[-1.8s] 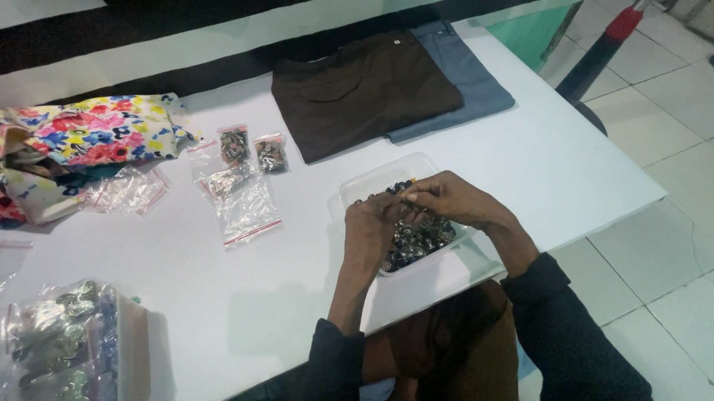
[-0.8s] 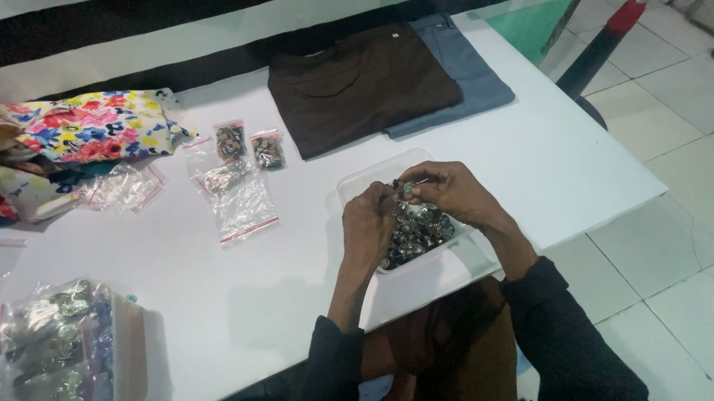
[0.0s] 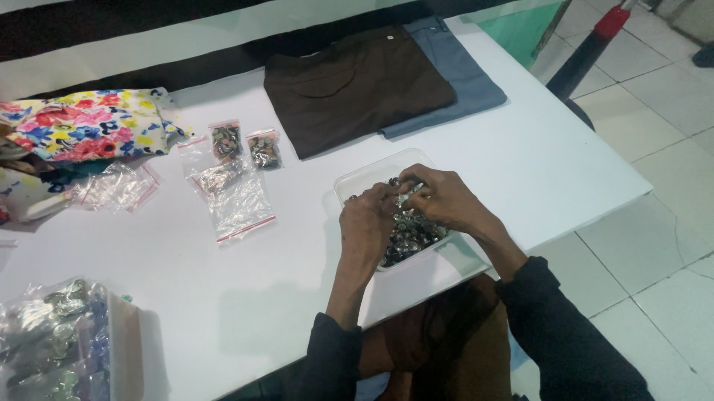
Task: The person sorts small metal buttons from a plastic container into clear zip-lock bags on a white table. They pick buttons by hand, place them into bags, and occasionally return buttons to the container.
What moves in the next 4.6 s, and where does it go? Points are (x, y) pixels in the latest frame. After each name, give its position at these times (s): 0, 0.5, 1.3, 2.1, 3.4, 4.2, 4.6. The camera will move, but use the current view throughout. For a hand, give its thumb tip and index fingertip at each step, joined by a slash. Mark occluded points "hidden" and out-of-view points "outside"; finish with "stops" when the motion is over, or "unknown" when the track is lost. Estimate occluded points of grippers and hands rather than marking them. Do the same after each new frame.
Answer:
left hand: (392, 201)/(394, 191) (387, 200)/(390, 192) (380, 201)/(385, 193) (386, 192)/(394, 186) (265, 278)/(266, 267) (252, 276)/(247, 259) (354, 242)/(356, 231)
right hand: (411, 206)/(398, 178) (399, 218)/(405, 213) (398, 196)/(391, 196) (397, 181)/(388, 170) (279, 271)/(277, 262) (282, 274)/(279, 255) (418, 196)/(407, 194)

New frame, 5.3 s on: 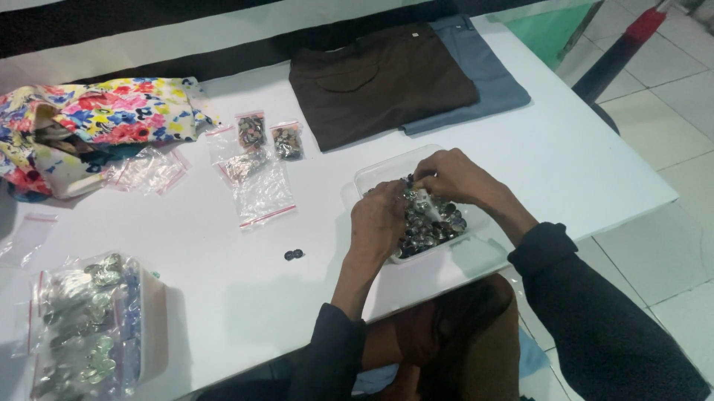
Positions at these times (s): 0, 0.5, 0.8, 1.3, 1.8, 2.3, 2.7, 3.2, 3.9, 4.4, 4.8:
left hand: (399, 201)/(405, 185) (410, 200)/(410, 187) (406, 202)/(413, 197) (405, 197)/(411, 194) (405, 197)/(412, 194) (404, 200)/(412, 195) (404, 199)/(409, 192) (406, 197)/(410, 191) (280, 275)/(279, 269) (285, 272)/(285, 263) (285, 271)/(280, 263)
right hand: (419, 178)/(414, 177) (416, 188)/(410, 198) (432, 200)/(436, 205) (423, 192)/(416, 188) (436, 188)/(428, 183) (436, 205)/(436, 205) (427, 188)/(416, 189) (419, 192)/(409, 186) (304, 265)/(298, 262) (301, 263)/(298, 256) (299, 268)/(303, 250)

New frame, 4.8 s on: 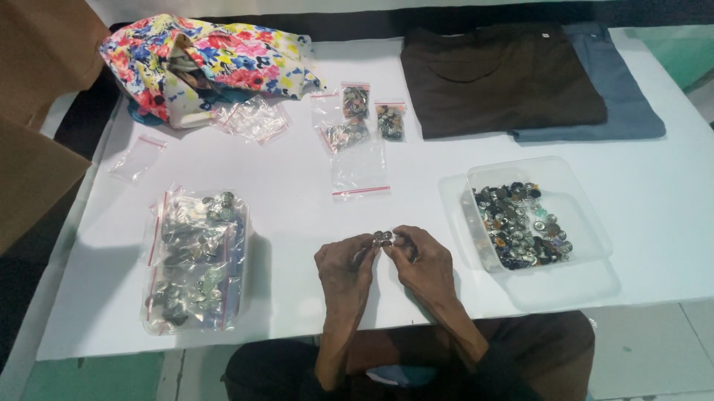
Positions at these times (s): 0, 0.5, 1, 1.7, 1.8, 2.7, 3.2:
left hand: (376, 247)/(373, 238) (375, 252)/(371, 240) (388, 255)/(384, 241) (511, 211)/(517, 197) (512, 211)/(519, 192) (500, 209)/(512, 187) (513, 212)/(521, 194)
right hand: (388, 248)/(395, 231) (388, 247)/(396, 230) (408, 258)/(407, 245) (531, 204)/(521, 200) (538, 201)/(525, 194) (510, 213)/(510, 214) (528, 205)/(518, 199)

